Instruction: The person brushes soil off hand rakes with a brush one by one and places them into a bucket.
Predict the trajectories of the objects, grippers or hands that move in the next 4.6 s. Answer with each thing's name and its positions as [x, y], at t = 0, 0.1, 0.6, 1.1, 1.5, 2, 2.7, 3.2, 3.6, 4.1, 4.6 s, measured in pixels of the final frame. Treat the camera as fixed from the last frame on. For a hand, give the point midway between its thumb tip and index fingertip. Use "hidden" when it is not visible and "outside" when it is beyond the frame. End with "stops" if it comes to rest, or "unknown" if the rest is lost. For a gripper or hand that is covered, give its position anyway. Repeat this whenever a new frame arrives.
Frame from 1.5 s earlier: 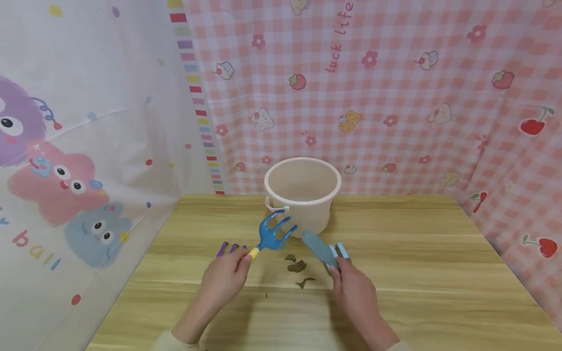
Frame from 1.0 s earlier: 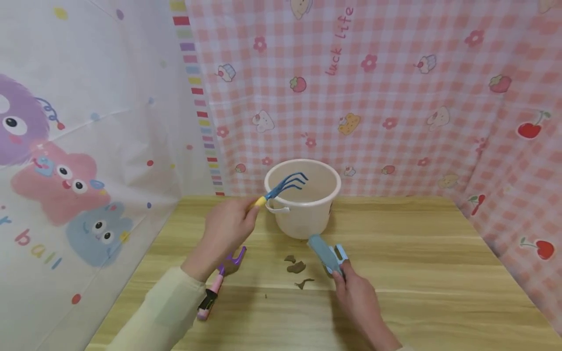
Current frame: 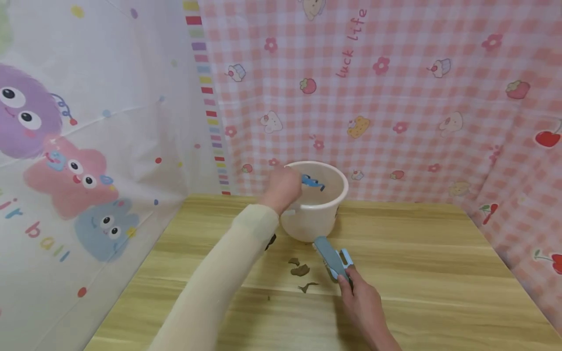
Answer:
blue hand rake with yellow handle: [306, 179] [308, 181] [311, 198] [306, 199] [302, 199] [296, 200] stops
purple hand rake with pink handle: [270, 241] [270, 241] [270, 241] [270, 241] [270, 241] [270, 241] [270, 241] [270, 241] [224, 276] stops
gray-blue cleaning brush: [339, 268] [340, 268] [344, 268] [346, 267] [347, 266] [348, 270] [353, 271] [352, 272] [350, 271] stops
left hand: [293, 186] [295, 185] [298, 189] [297, 193] [295, 192] [288, 197] [263, 214] [231, 262] [225, 275] [225, 281] [223, 277]
right hand: [336, 270] [336, 270] [342, 267] [343, 267] [345, 267] [346, 271] [351, 270] [350, 271] [347, 271] stops

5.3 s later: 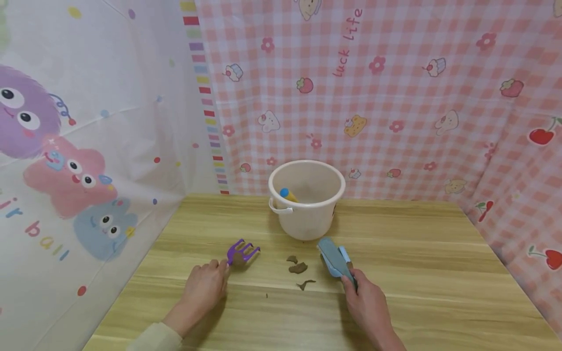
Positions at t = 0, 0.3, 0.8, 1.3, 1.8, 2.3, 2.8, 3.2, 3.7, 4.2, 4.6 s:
purple hand rake with pink handle: [228, 264] [240, 264] [270, 264] [284, 267] stops
gray-blue cleaning brush: [343, 269] [342, 269] [336, 271] [326, 273] [316, 276] [315, 277] [318, 275] [319, 272] [315, 273] [320, 268] [314, 276]
left hand: [228, 264] [237, 263] [264, 265] [277, 269] stops
right hand: [341, 270] [340, 270] [335, 271] [324, 271] [315, 274] [313, 276] [316, 272] [317, 270] [313, 271] [317, 268] [312, 273]

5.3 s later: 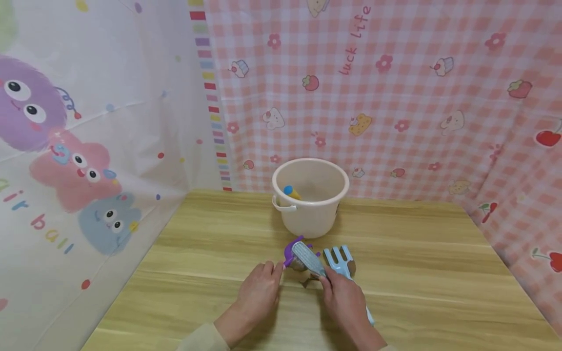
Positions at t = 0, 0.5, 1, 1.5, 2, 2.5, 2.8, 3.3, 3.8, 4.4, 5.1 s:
gray-blue cleaning brush: [321, 271] [314, 270] [318, 272] [321, 272] [322, 272] [320, 270] [314, 270] [321, 270] [322, 270] [333, 265] [319, 272]
right hand: [318, 268] [315, 268] [316, 270] [319, 269] [320, 268] [318, 267] [315, 270] [320, 267] [319, 266] [329, 263] [317, 270]

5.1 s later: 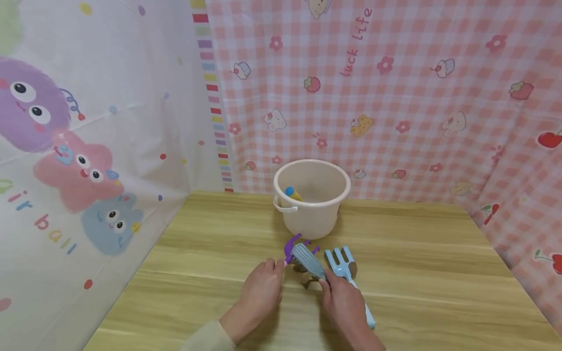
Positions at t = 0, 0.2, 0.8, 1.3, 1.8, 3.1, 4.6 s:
gray-blue cleaning brush: [321, 273] [321, 272] [322, 272] [331, 267] [328, 269] [332, 265] [322, 272]
right hand: [318, 271] [319, 270] [320, 269] [328, 264] [326, 267] [326, 265] [321, 270]

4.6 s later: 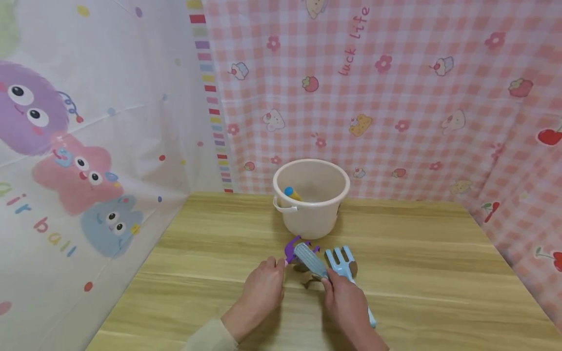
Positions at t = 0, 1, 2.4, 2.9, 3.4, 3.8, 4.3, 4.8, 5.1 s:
gray-blue cleaning brush: [322, 272] [327, 270] [324, 269] [330, 262] [318, 271] [322, 268] [322, 267] [325, 265] [338, 258]
right hand: [321, 270] [325, 269] [323, 267] [326, 262] [317, 270] [320, 266] [320, 266] [323, 264] [334, 257]

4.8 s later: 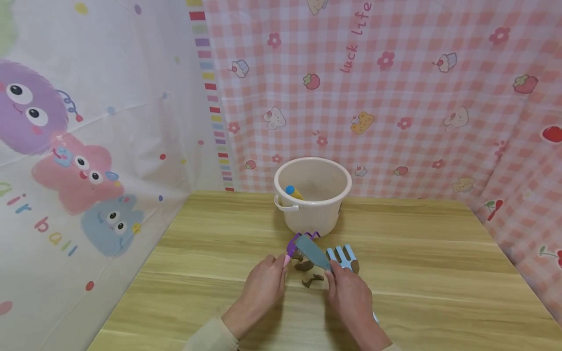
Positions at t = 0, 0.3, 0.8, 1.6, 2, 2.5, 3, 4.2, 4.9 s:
gray-blue cleaning brush: [327, 264] [340, 257] [320, 272] [324, 267] [325, 266] [318, 271] [323, 268] stops
right hand: [325, 263] [336, 256] [319, 269] [323, 266] [323, 265] [318, 268] [322, 266] stops

